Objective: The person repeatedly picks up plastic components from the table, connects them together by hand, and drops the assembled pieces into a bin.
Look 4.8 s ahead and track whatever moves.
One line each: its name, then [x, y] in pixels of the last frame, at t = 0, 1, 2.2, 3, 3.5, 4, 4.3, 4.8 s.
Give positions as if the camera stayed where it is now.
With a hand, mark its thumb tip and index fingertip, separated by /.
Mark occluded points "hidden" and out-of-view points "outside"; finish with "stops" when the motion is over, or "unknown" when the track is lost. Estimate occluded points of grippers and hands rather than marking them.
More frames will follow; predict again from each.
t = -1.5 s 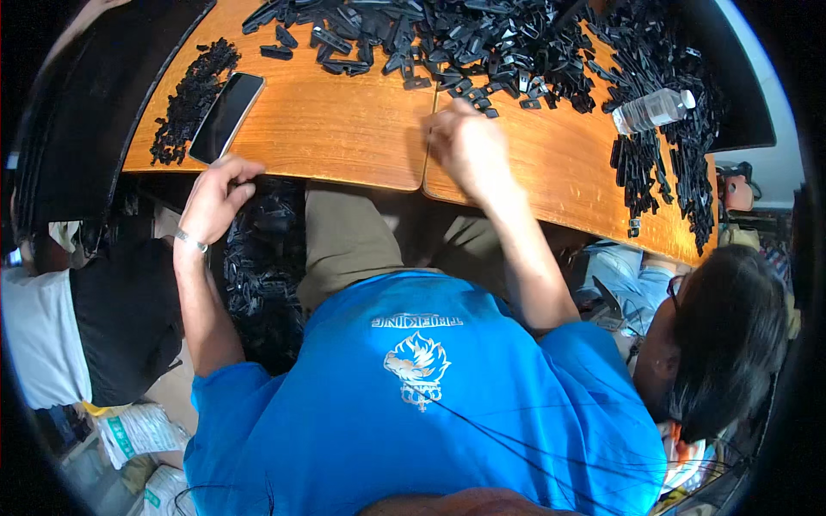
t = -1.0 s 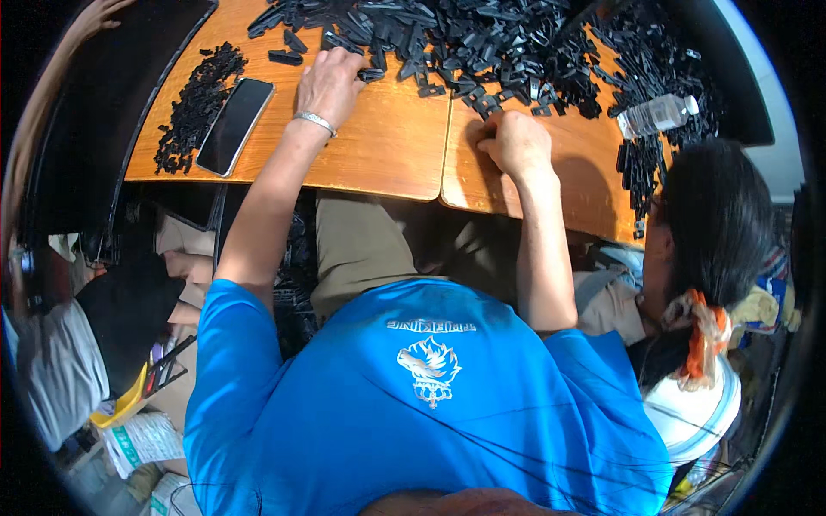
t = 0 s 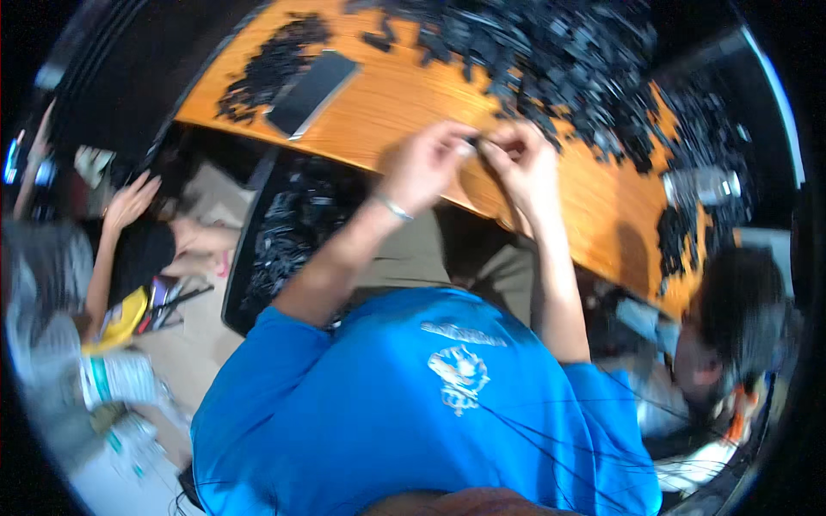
long black plastic clip body: [466, 142] [450, 131] [442, 117] [403, 148] hidden hidden hidden hidden
short black plastic clip piece: [484, 143] [495, 143] [467, 115] [416, 147] hidden hidden hidden hidden
long black plastic clip body: hidden hidden hidden hidden hidden hidden [431, 52] [441, 130]
short black plastic clip piece: hidden hidden hidden [548, 188] [538, 174] [513, 169] [513, 168] [495, 159]
left hand: [466, 147]/[472, 137] [429, 139]/[430, 110] [434, 123]/[432, 113] [388, 157]/[384, 146] [372, 144]/[373, 129] [433, 59]/[442, 47] [431, 61]/[427, 50] [445, 127]/[441, 102]
right hand: [487, 148]/[497, 143] [493, 152]/[498, 140] [474, 121]/[470, 107] [495, 136]/[496, 123] [534, 184]/[542, 166] [516, 180]/[516, 162] [513, 179]/[517, 160] [493, 169]/[502, 155]

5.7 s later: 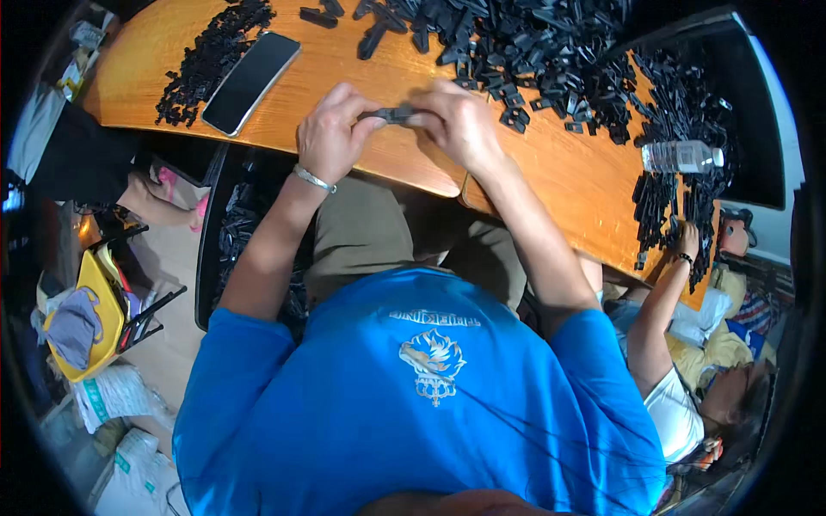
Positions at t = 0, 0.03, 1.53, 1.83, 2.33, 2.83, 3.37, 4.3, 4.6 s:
long black plastic clip body: [370, 41] [370, 41] [396, 89] [388, 109] [376, 111] [362, 117] hidden hidden hidden
short black plastic clip piece: hidden hidden [467, 117] [460, 122] [404, 102] [376, 114] hidden hidden hidden
long black plastic clip body: hidden hidden hidden hidden hidden hidden hidden [410, 94] [404, 114]
short black plastic clip piece: hidden hidden hidden hidden hidden hidden [462, 72] [456, 116] [430, 109]
left hand: [381, 124]/[378, 114] [381, 123]/[376, 113] [388, 98]/[383, 91] [386, 119]/[383, 108] [375, 120]/[369, 107] [359, 129]/[350, 117] [413, 74]/[407, 57] [399, 104]/[389, 94] [392, 123]/[393, 108]
right hand: [415, 119]/[411, 101] [408, 116]/[405, 100] [472, 128]/[476, 120] [465, 126]/[468, 113] [412, 111]/[408, 92] [389, 121]/[388, 112] [469, 102]/[466, 96] [455, 126]/[463, 116] [436, 121]/[436, 104]

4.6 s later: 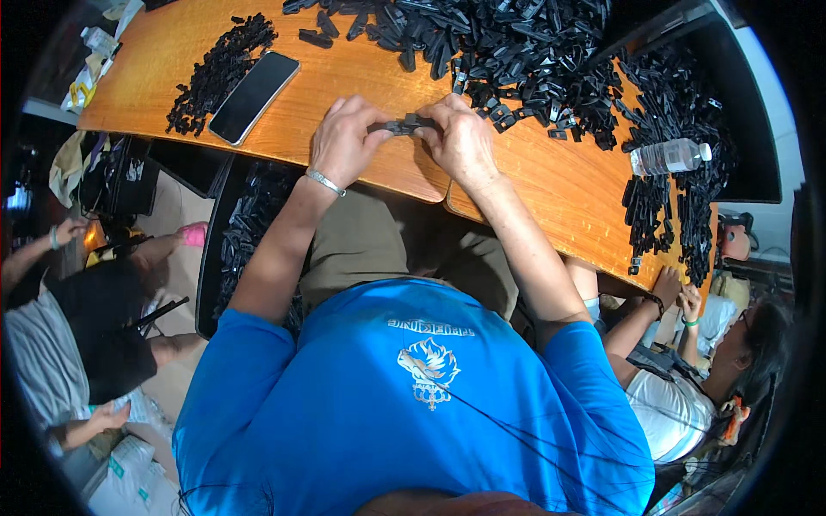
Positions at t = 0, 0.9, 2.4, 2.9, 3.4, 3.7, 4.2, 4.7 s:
short black plastic clip piece: [418, 121] [403, 113] hidden hidden hidden hidden hidden hidden
long black plastic clip body: [408, 58] [408, 58] [410, 53] [387, 117] [376, 141] [370, 140] [365, 138] hidden
short black plastic clip piece: hidden hidden [440, 126] [444, 141] [420, 130] [395, 133] [380, 136] hidden
left hand: [383, 135]/[384, 121] [381, 125]/[378, 115] [416, 60]/[403, 45] [372, 122]/[389, 98] [363, 150]/[358, 136] [365, 150]/[361, 137] [357, 146]/[356, 137] [346, 80]/[353, 62]
right hand: [424, 132]/[424, 117] [411, 120]/[408, 102] [435, 133]/[444, 119] [438, 150]/[448, 138] [417, 145]/[421, 126] [401, 146]/[401, 126] [383, 149]/[382, 134] [445, 90]/[458, 81]

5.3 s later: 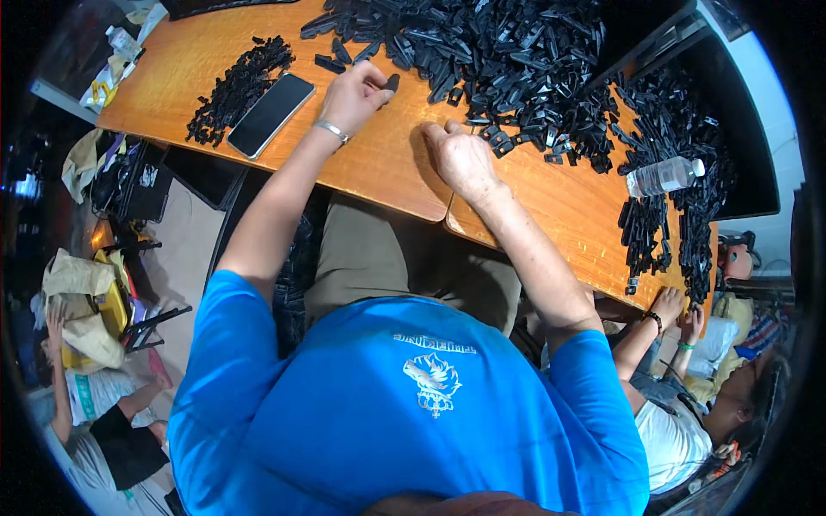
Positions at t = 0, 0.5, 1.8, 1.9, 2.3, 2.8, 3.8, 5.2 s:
long black plastic clip body: [388, 86] [368, 139] [364, 142] [373, 141] [369, 141] [360, 137] hidden hidden
short black plastic clip piece: [432, 120] [414, 130] [378, 136] [390, 116] [393, 133] [376, 133] hidden hidden
long black plastic clip body: [330, 63] [330, 63] [330, 63] [330, 63] [330, 63] [330, 63] hidden [375, 152]
short black plastic clip piece: hidden hidden hidden hidden hidden hidden [427, 131] [403, 148]
left hand: [386, 98]/[380, 88] [358, 147]/[356, 136] [364, 149]/[360, 140] [366, 147]/[362, 139] [365, 149]/[361, 141] [361, 145]/[357, 138] [332, 68]/[334, 59] [362, 157]/[358, 144]
right hand: [438, 145]/[427, 131] [421, 145]/[423, 133] [378, 143]/[381, 130] [381, 128]/[385, 116] [397, 144]/[396, 128] [378, 145]/[376, 130] [432, 143]/[430, 127] [406, 160]/[408, 147]

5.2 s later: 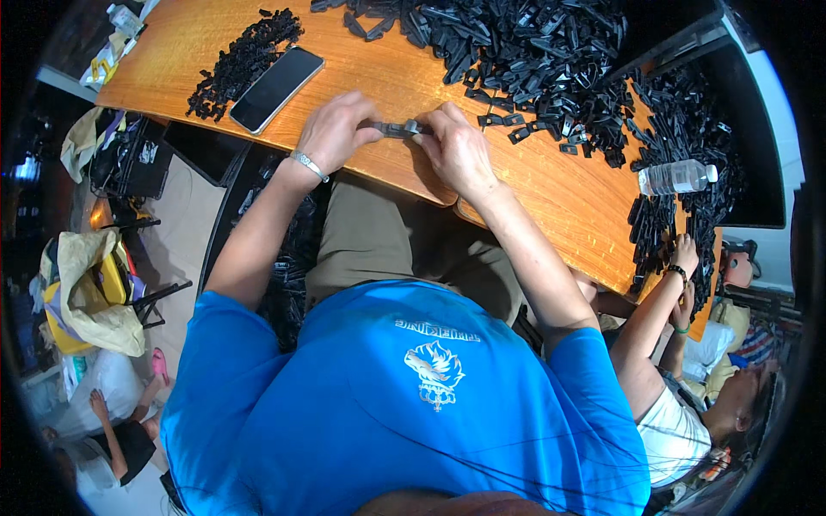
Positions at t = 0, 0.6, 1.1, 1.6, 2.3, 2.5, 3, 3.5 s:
long black plastic clip body: [388, 129] [363, 135] hidden hidden hidden hidden hidden hidden
short black plastic clip piece: [417, 126] [378, 134] hidden hidden hidden hidden hidden hidden
long black plastic clip body: [457, 70] [457, 70] [457, 70] [419, 91] [423, 124] [421, 121] [408, 119] [401, 115]
short black plastic clip piece: hidden hidden [478, 96] [457, 128] [442, 131] [431, 148] [436, 117] [418, 111]
left hand: [373, 134]/[370, 121] [356, 145]/[349, 136] [445, 88]/[439, 67] [416, 95]/[411, 91] [419, 135]/[423, 117] [419, 150]/[420, 139] [403, 125]/[399, 112] [400, 122]/[397, 111]
right hand: [420, 140]/[423, 126] [387, 139]/[391, 130] [487, 124]/[482, 108] [462, 138]/[453, 119] [439, 136]/[448, 133] [431, 146]/[436, 143] [440, 128]/[442, 113] [422, 126]/[423, 114]

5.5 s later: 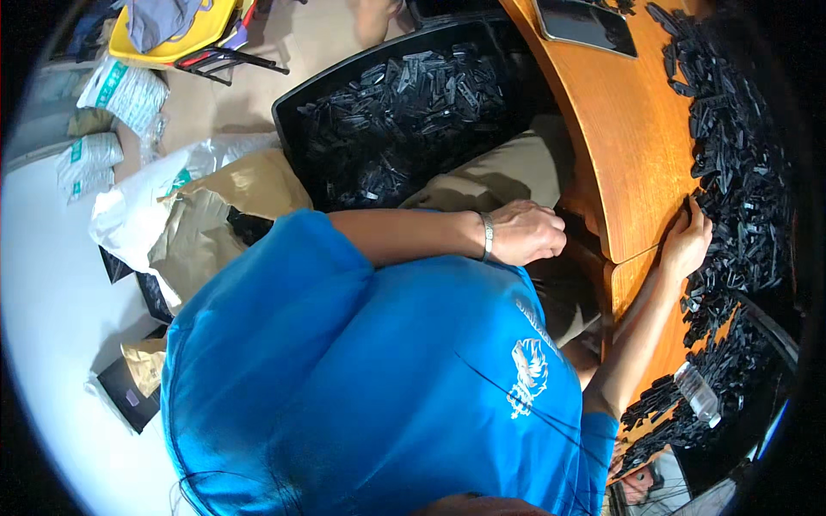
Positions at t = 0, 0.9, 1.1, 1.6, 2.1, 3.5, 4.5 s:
long black plastic clip body: hidden [679, 98] [669, 121] [635, 154] [630, 146] hidden hidden
short black plastic clip piece: hidden [660, 224] [651, 225] [654, 186] [642, 160] hidden hidden
long black plastic clip body: hidden hidden hidden hidden hidden [666, 151] [634, 175]
short black plastic clip piece: hidden hidden hidden hidden hidden [674, 259] [652, 197]
left hand: [548, 257]/[548, 254] [673, 93]/[674, 84] [659, 125]/[663, 110] [629, 155]/[638, 145] [626, 154]/[629, 144] [656, 149]/[688, 151] [623, 162]/[632, 155]
right hand: [687, 212]/[693, 200] [660, 232]/[664, 233] [649, 233]/[651, 233] [645, 191]/[660, 185] [639, 167]/[650, 155] [669, 256]/[681, 253] [645, 206]/[658, 201]

